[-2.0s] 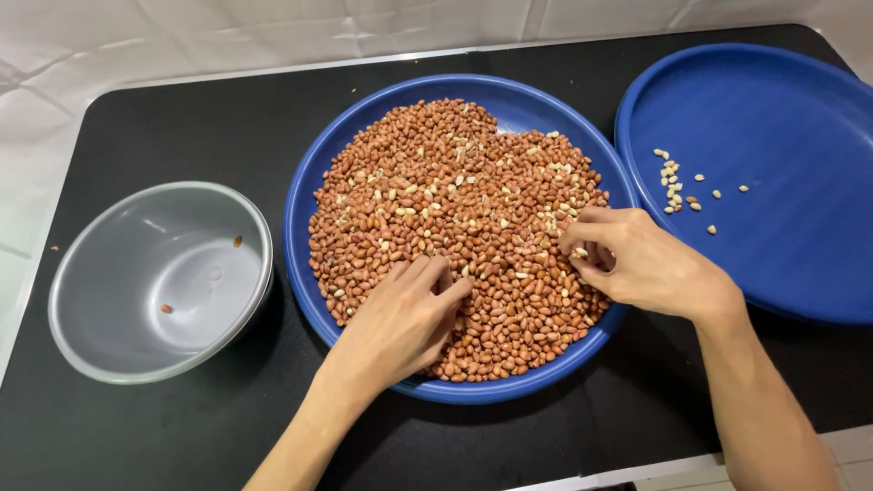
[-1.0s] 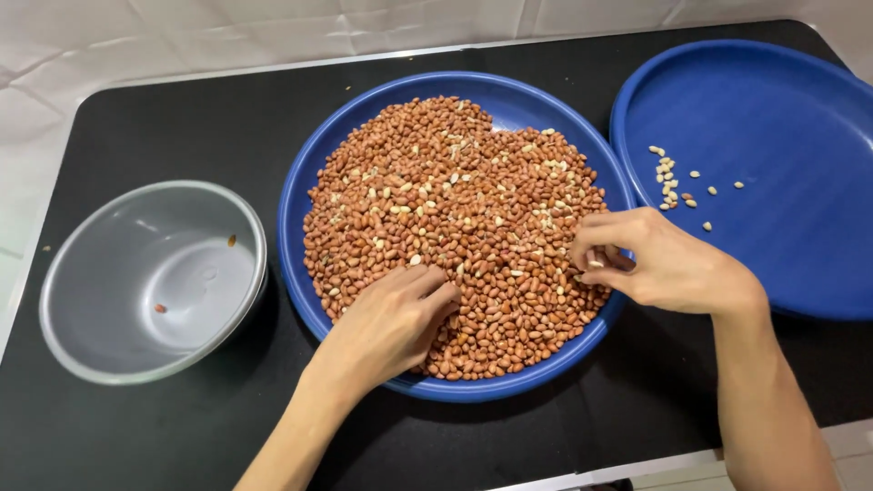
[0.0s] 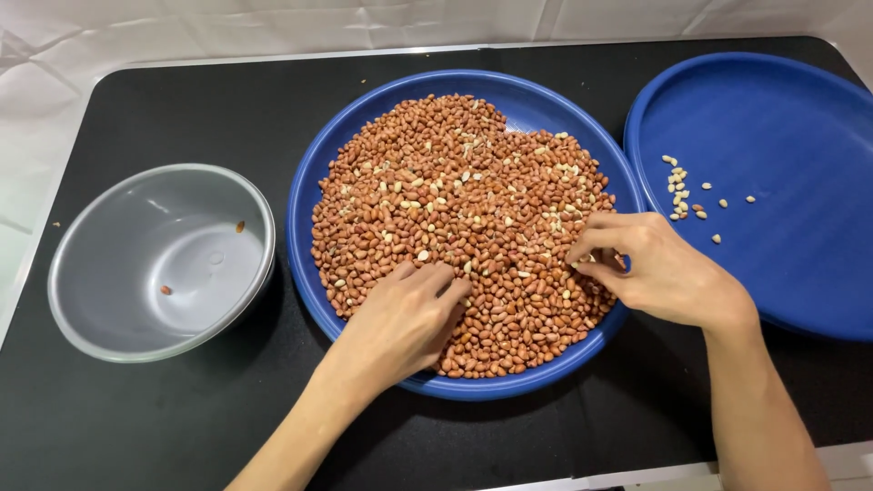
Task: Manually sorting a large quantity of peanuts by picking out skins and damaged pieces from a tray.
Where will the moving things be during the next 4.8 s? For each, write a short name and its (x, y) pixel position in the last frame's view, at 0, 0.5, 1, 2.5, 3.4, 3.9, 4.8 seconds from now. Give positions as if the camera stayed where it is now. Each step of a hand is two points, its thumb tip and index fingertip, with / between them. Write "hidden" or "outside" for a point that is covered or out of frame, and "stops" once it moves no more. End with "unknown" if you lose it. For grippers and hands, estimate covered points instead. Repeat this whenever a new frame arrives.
left hand: (455, 312)/(458, 301) (444, 309)/(466, 291) (452, 326)/(462, 310) (450, 322)/(453, 317) (451, 297)/(465, 291) (467, 301)/(485, 294) (456, 299)/(468, 299)
right hand: (580, 266)/(568, 270) (523, 278)/(509, 280) (530, 262)/(512, 270) (537, 269)/(521, 279) (520, 269)/(505, 280) (494, 285)/(478, 285) (535, 249)/(526, 255)

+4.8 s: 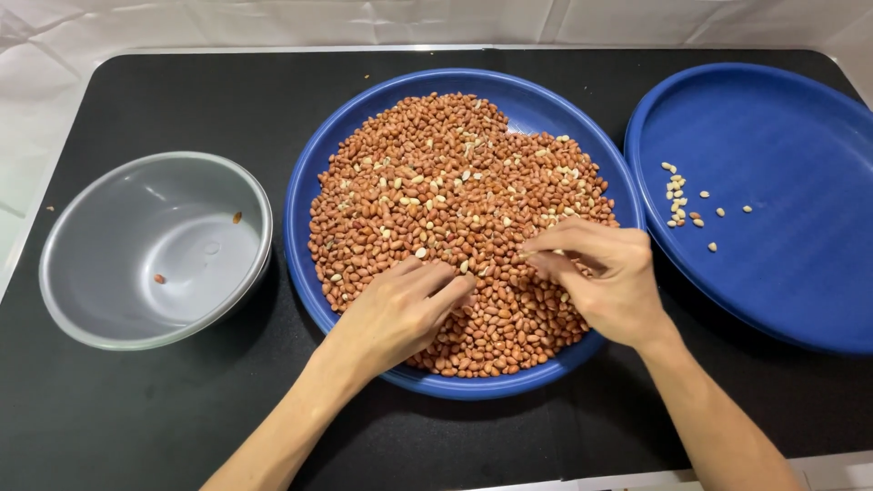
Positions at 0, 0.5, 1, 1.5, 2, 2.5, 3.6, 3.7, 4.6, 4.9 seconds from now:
left hand: (453, 297)/(465, 297) (416, 302)/(472, 282) (420, 301)/(476, 278) (416, 296)/(475, 274) (456, 294)/(482, 274) (467, 307)/(481, 287) (465, 314)/(488, 309) (470, 313)/(489, 305) (460, 297)/(452, 274) (448, 277)/(437, 274)
right hand: (535, 250)/(525, 255) (611, 195)/(608, 190) (683, 175)/(675, 166) (684, 184)/(681, 173) (609, 192)/(599, 193) (486, 299)/(479, 282) (483, 315)/(480, 313) (482, 318)/(484, 313) (661, 170)/(667, 167) (701, 176)/(697, 178)

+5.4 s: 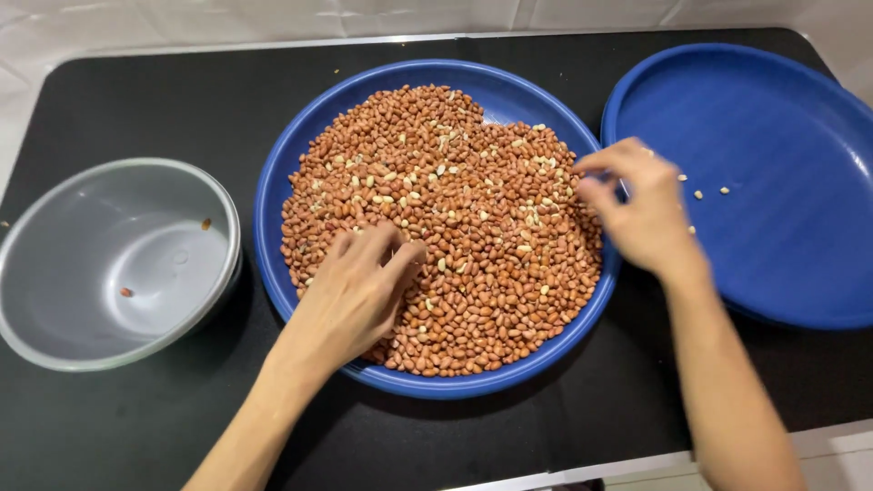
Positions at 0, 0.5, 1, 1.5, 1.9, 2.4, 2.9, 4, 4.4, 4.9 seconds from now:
left hand: (403, 274)/(415, 263) (404, 276)/(424, 261) (440, 301)/(449, 270) (409, 300)/(446, 282) (437, 291)/(429, 290) (419, 286)/(443, 272) (406, 249)/(395, 210) (370, 249)/(397, 187) (392, 273)/(442, 200) (362, 209)/(365, 174)
right hand: (580, 183)/(575, 173) (530, 225)/(506, 214) (498, 244)/(478, 235) (506, 238)/(486, 237) (506, 234)/(486, 238) (513, 227)/(489, 235) (477, 304)/(461, 247) (494, 248)/(470, 210) (490, 255)/(462, 228) (402, 356)/(369, 338)

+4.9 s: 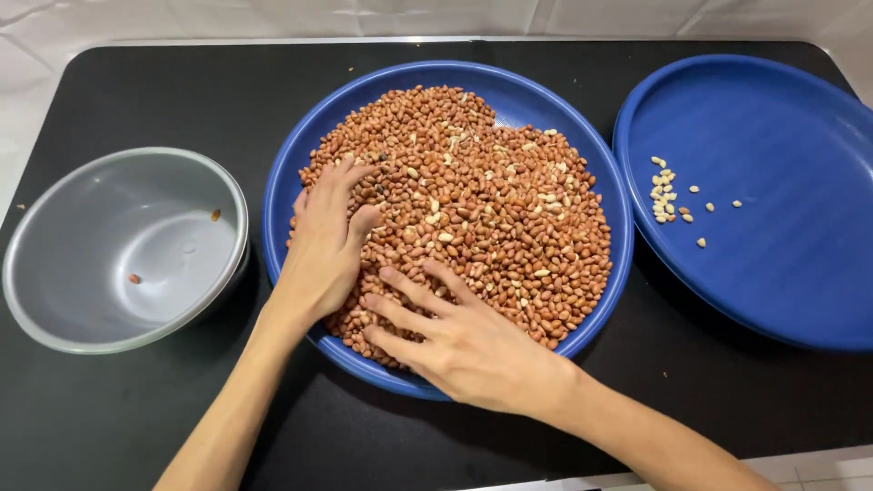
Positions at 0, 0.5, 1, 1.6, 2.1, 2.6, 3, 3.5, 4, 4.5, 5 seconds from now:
grey-green spoiled peanut: hidden hidden hidden hidden (424, 212) (437, 228) (437, 228) (437, 228) (437, 230) hidden hidden
left hand: (372, 205)/(376, 170) (358, 190)/(375, 187) (379, 115)/(391, 126) (365, 122)/(393, 138) (395, 123)/(437, 167) (435, 187)/(421, 178) (380, 255)/(365, 244) (365, 231)/(355, 251) (429, 235)/(435, 213) (421, 226)/(420, 230) (405, 229)/(397, 227)
right hand: (404, 353)/(372, 334) (453, 301)/(428, 279) (475, 254)/(462, 244) (478, 251)/(465, 245) (480, 251)/(471, 241) (500, 236)/(496, 229) stops

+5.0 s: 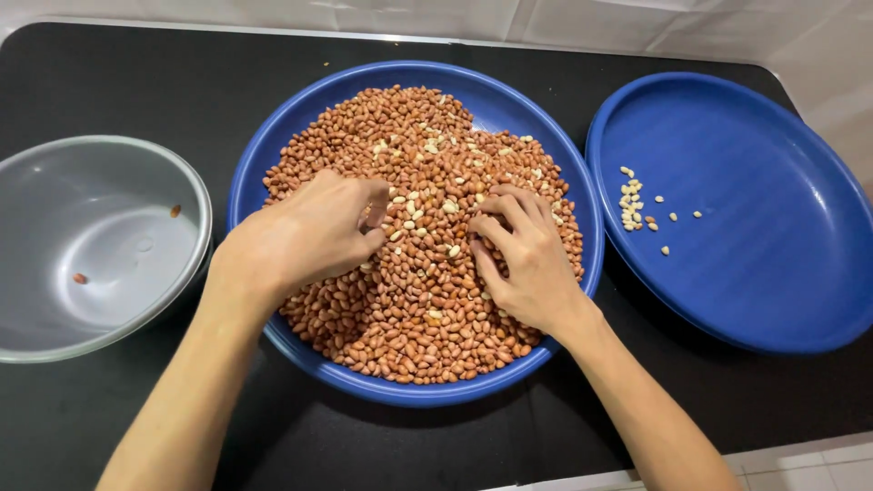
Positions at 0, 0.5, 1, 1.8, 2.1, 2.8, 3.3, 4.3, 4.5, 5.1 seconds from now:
left hand: (381, 232)/(373, 229) (369, 245)/(359, 244) (360, 233)/(355, 232) (351, 228)/(354, 230) (345, 231)/(349, 230) (219, 195)/(244, 196) (181, 160)/(179, 156) (382, 198)/(388, 188) (414, 200)/(423, 196) (369, 151)/(346, 141)

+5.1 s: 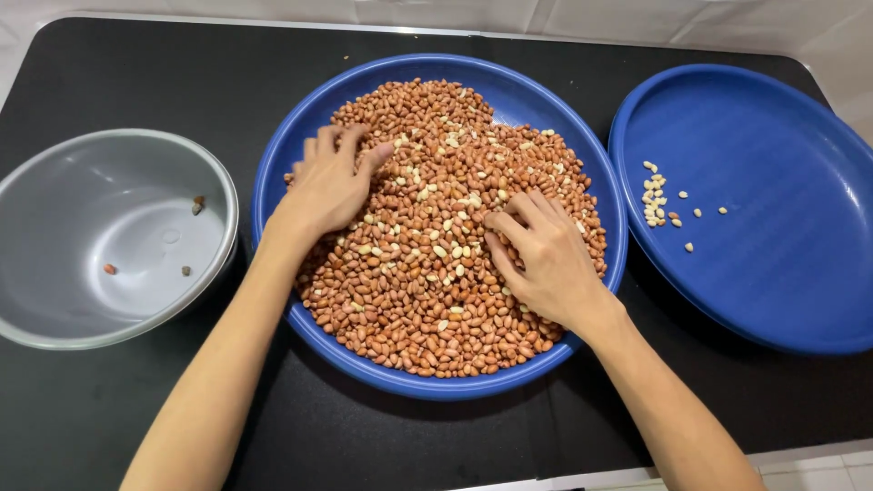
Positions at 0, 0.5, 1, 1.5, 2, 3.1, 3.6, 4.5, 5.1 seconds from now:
left hand: (392, 147)/(368, 136) (392, 137)/(404, 132) (417, 129)/(436, 143) (437, 127)/(457, 180) (455, 229)/(462, 219) (415, 241)/(418, 231) (302, 183)/(308, 200) (350, 249)/(333, 241) (345, 245)/(327, 242)

